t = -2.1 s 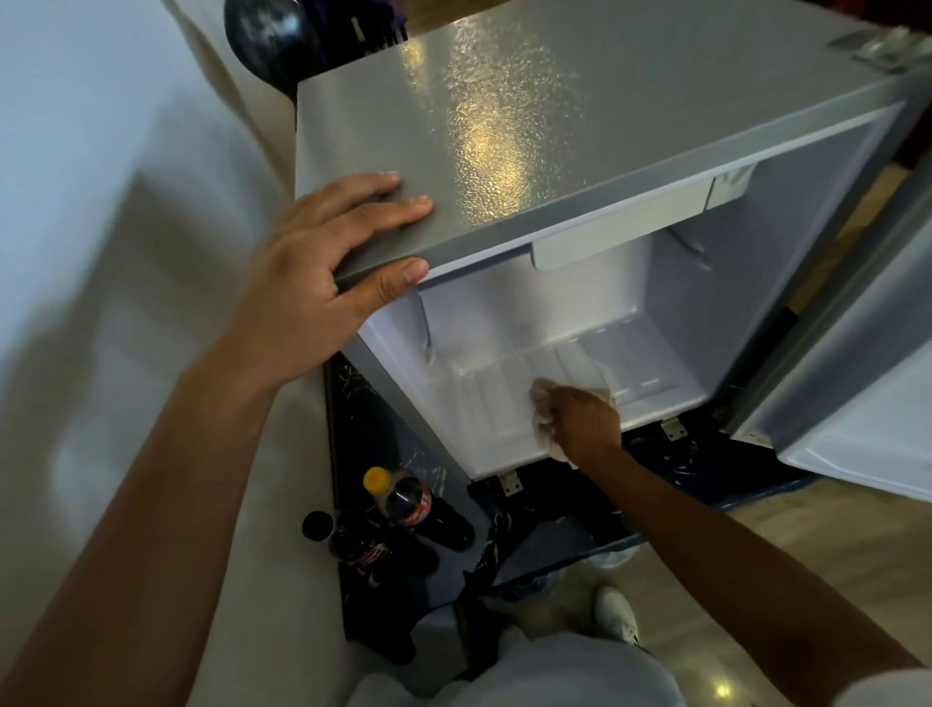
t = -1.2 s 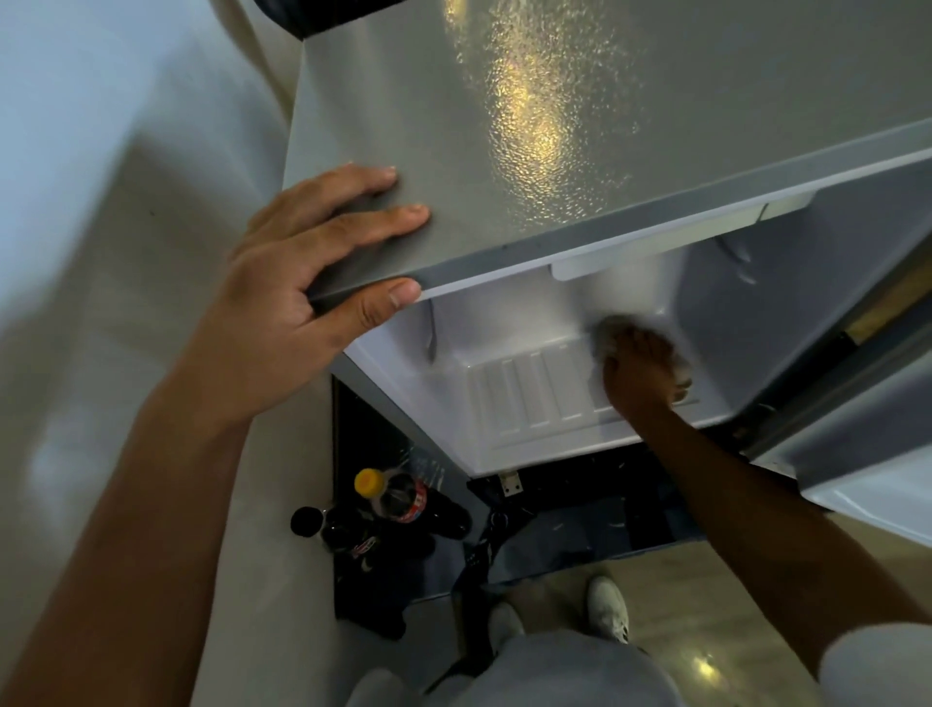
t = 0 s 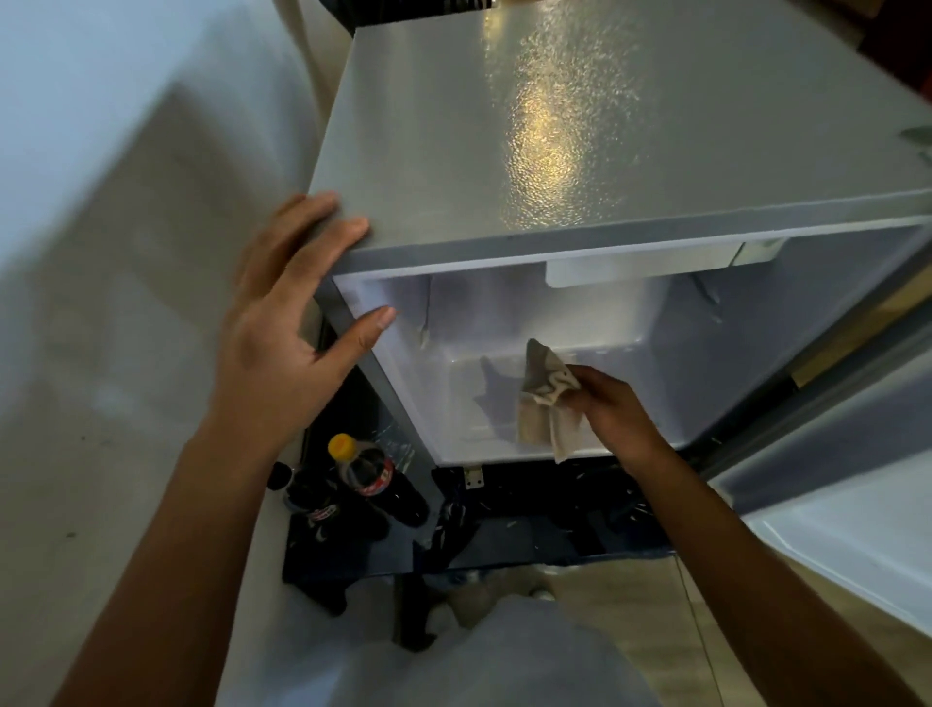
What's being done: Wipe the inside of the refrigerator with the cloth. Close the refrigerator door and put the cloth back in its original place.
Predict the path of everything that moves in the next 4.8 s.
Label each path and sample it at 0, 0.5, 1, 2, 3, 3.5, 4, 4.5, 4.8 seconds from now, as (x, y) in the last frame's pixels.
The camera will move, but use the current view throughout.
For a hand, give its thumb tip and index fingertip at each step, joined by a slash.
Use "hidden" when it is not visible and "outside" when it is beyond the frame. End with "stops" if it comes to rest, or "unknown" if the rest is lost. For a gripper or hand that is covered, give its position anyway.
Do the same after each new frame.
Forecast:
beige cloth: (548, 401) (488, 429) (465, 508) outside hidden hidden outside outside outside
gray mini refrigerator door: (866, 488) (866, 488) (866, 488) (866, 488) (866, 488) outside outside outside outside
left hand: (381, 300)/(348, 228) (434, 439)/(430, 399) (414, 526)/(431, 476) outside unknown
right hand: (561, 393)/(550, 374) (523, 422)/(494, 382) (492, 520)/(471, 460) outside unknown

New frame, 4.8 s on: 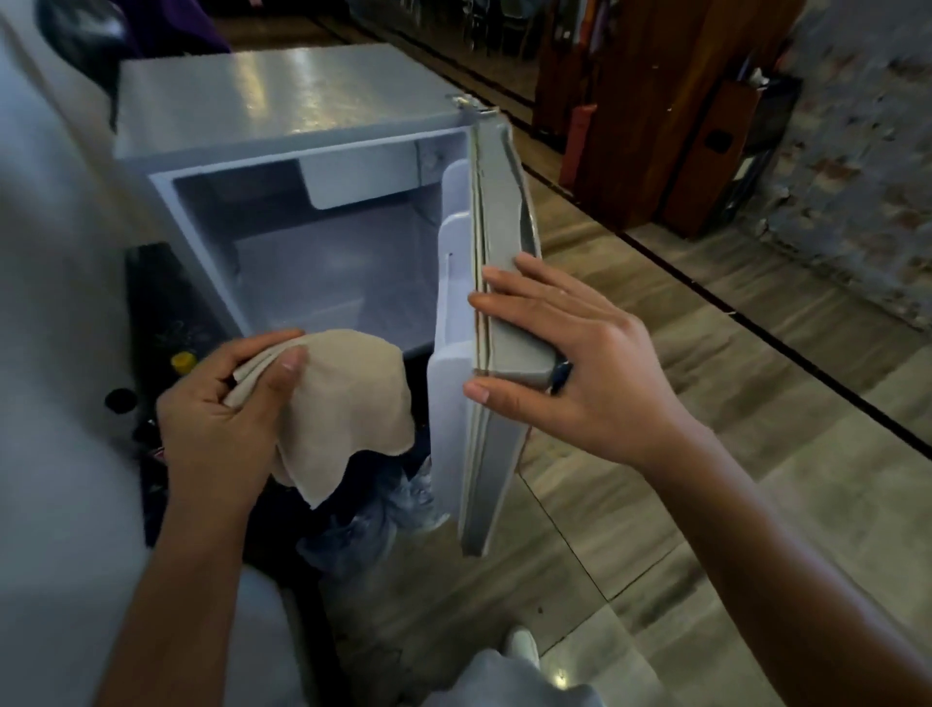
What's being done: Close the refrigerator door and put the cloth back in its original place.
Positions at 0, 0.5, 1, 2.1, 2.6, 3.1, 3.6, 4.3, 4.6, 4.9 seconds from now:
beige cloth: (338, 402) (140, 456) (93, 468) (522, 346) (651, 335) (656, 335) (588, 295) (546, 303) (533, 292) (512, 284)
gray mini refrigerator door: (484, 328) (408, 296) (382, 260) (433, 255) stops
left hand: (289, 352)/(293, 338) (54, 415)/(47, 390) (13, 427)/outside (505, 310)/(530, 286) (636, 324)/(643, 309) (641, 329)/(642, 302) (569, 301)/(575, 287) (527, 310)/(525, 302) (515, 297)/(510, 293) (494, 283)/(488, 280)
right hand: (473, 383)/(482, 290) (268, 311)/(242, 250) (176, 242)/(157, 173) (542, 341)/(528, 308) (692, 332)/(694, 322) (686, 342)/(701, 297) (608, 303)/(607, 289) (561, 298)/(560, 286) (544, 286)/(542, 275) (520, 273)/(518, 268)

